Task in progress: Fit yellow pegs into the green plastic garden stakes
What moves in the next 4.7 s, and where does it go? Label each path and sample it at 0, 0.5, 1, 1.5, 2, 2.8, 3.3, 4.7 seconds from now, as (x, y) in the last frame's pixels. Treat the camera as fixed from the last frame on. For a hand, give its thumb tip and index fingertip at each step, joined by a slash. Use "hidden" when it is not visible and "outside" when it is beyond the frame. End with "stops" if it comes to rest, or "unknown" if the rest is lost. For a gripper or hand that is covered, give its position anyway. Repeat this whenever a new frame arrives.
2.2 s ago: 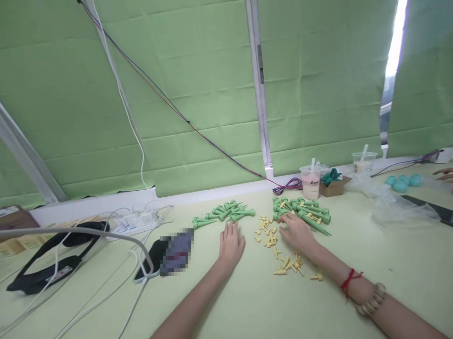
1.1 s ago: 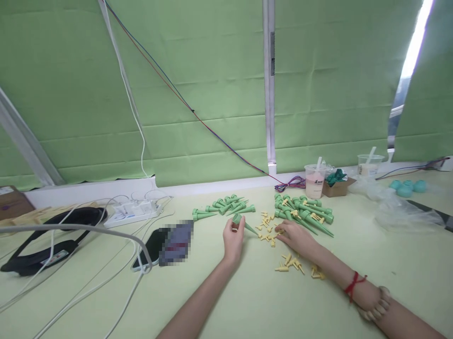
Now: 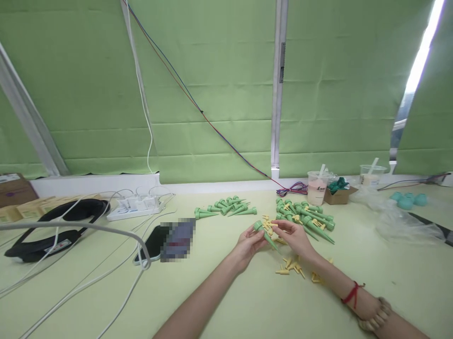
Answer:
green plastic garden stake: (266, 234) (265, 238) (258, 230) (256, 245) (266, 248) (261, 243) (265, 246) (262, 249)
small yellow peg: (273, 226) (274, 226) (280, 218) (273, 222) (269, 226) (273, 224) (270, 233) (267, 237)
left hand: (265, 231)/(265, 223) (264, 231)/(262, 221) (254, 219)/(261, 222) (252, 225)/(259, 228) (267, 242)/(264, 228) (264, 236)/(259, 221) (268, 240)/(263, 224) (267, 240)/(262, 228)
right hand: (272, 227)/(271, 224) (272, 227)/(274, 227) (282, 216)/(280, 217) (275, 222)/(273, 223) (272, 229)/(270, 226) (275, 225)/(273, 226) (273, 235)/(271, 232) (271, 238)/(266, 240)

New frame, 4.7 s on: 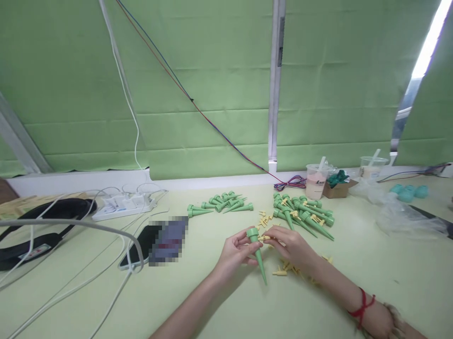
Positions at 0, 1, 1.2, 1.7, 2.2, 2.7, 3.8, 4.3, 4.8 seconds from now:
left hand: (263, 243)/(258, 228) (260, 238)/(265, 236) (264, 242)/(268, 238) (263, 240)/(263, 231) (270, 247)/(265, 229) (261, 236)/(264, 237) (267, 242)/(262, 225) (265, 239)/(266, 238) (265, 246)/(262, 224)
right hand: (268, 239)/(262, 241) (269, 238)/(262, 235) (270, 237)/(266, 241) (267, 236)/(265, 237) (267, 236)/(276, 253) (267, 240)/(265, 234) (268, 232)/(273, 253) (272, 244)/(267, 241) (266, 239)/(269, 249)

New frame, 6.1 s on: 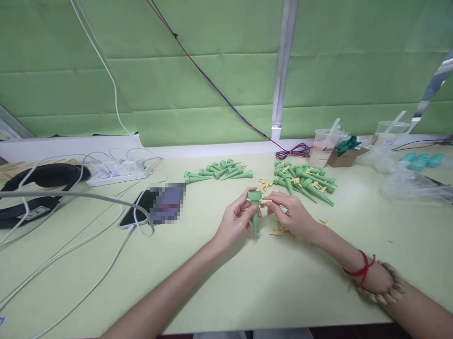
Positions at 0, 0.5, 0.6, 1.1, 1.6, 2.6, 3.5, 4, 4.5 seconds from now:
green plastic garden stake: (255, 213) (252, 210) (253, 211) (253, 215) (247, 213) (241, 216) (250, 214) (248, 219) (248, 222)
small yellow peg: (263, 203) (261, 201) (263, 202) (265, 207) (257, 204) (254, 215) (260, 214) stops
left hand: (258, 205)/(258, 189) (257, 201)/(255, 187) (259, 201)/(257, 190) (261, 206)/(261, 190) (252, 199)/(253, 196) (249, 201)/(253, 212) (254, 210)/(254, 202) (248, 202)/(253, 199) (248, 202)/(254, 201)
right hand: (266, 201)/(265, 213) (263, 204)/(262, 201) (264, 206)/(263, 202) (263, 198)/(274, 216) (260, 207)/(256, 205) (256, 215)/(253, 227) (258, 206)/(263, 230) (255, 214)/(264, 225) (257, 216)/(257, 214)

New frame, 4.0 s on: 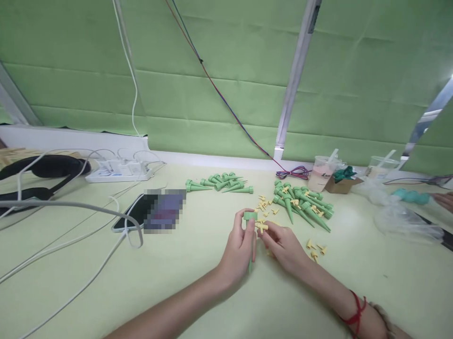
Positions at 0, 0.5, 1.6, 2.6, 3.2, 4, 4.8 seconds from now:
small yellow peg: (261, 227) (262, 228) (268, 237) (264, 227) stops
left hand: (253, 219)/(256, 215) (253, 218)/(258, 218) (260, 234)/(259, 218) (259, 223)/(257, 217) (257, 217)/(261, 216) stops
right hand: (258, 231)/(265, 243) (259, 234)/(259, 232) (264, 224)/(278, 251) (264, 226)/(268, 245) (263, 230)/(261, 234) (263, 231)/(263, 237) (261, 229)/(268, 242)

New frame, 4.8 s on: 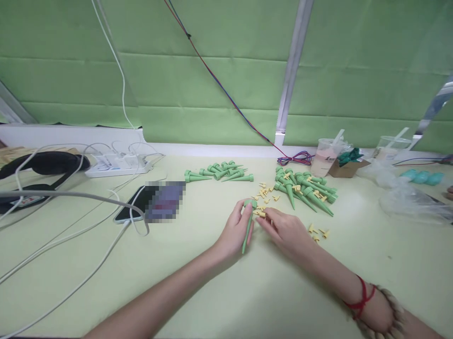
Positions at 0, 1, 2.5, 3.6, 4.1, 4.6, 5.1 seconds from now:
green plastic garden stake: (248, 224) (251, 225) (253, 223) (254, 213) (252, 222) (252, 226) (258, 216)
small yellow peg: (260, 215) (263, 215) (262, 216) (262, 217) (262, 219) (262, 216) (268, 223)
left hand: (253, 204)/(259, 207) (253, 205)/(259, 202) (254, 210)/(259, 206) (255, 210)/(258, 204) (255, 209)/(258, 203) (252, 204)/(259, 203) (259, 214)/(263, 207)
right hand: (260, 216)/(267, 229) (261, 218)/(262, 223) (264, 216)/(274, 234) (261, 211)/(274, 236) (260, 211)/(264, 232) (260, 218)/(264, 227) (262, 211)/(276, 233)

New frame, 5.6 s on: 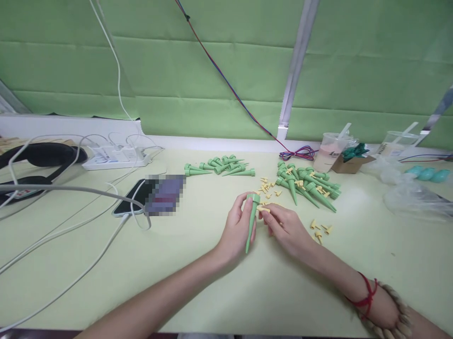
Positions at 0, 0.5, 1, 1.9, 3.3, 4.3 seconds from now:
green plastic garden stake: (252, 220) (256, 206) (252, 219) (253, 221) (252, 220) (256, 216)
left hand: (254, 198)/(260, 197) (258, 204)/(260, 196) (256, 197)/(261, 193) (258, 200)/(261, 196) (256, 198)/(259, 196) (260, 208)/(264, 199)
right hand: (263, 211)/(266, 227) (263, 206)/(268, 229) (263, 215)/(269, 221) (264, 203)/(269, 227) (261, 218)/(260, 210) (264, 205)/(261, 225)

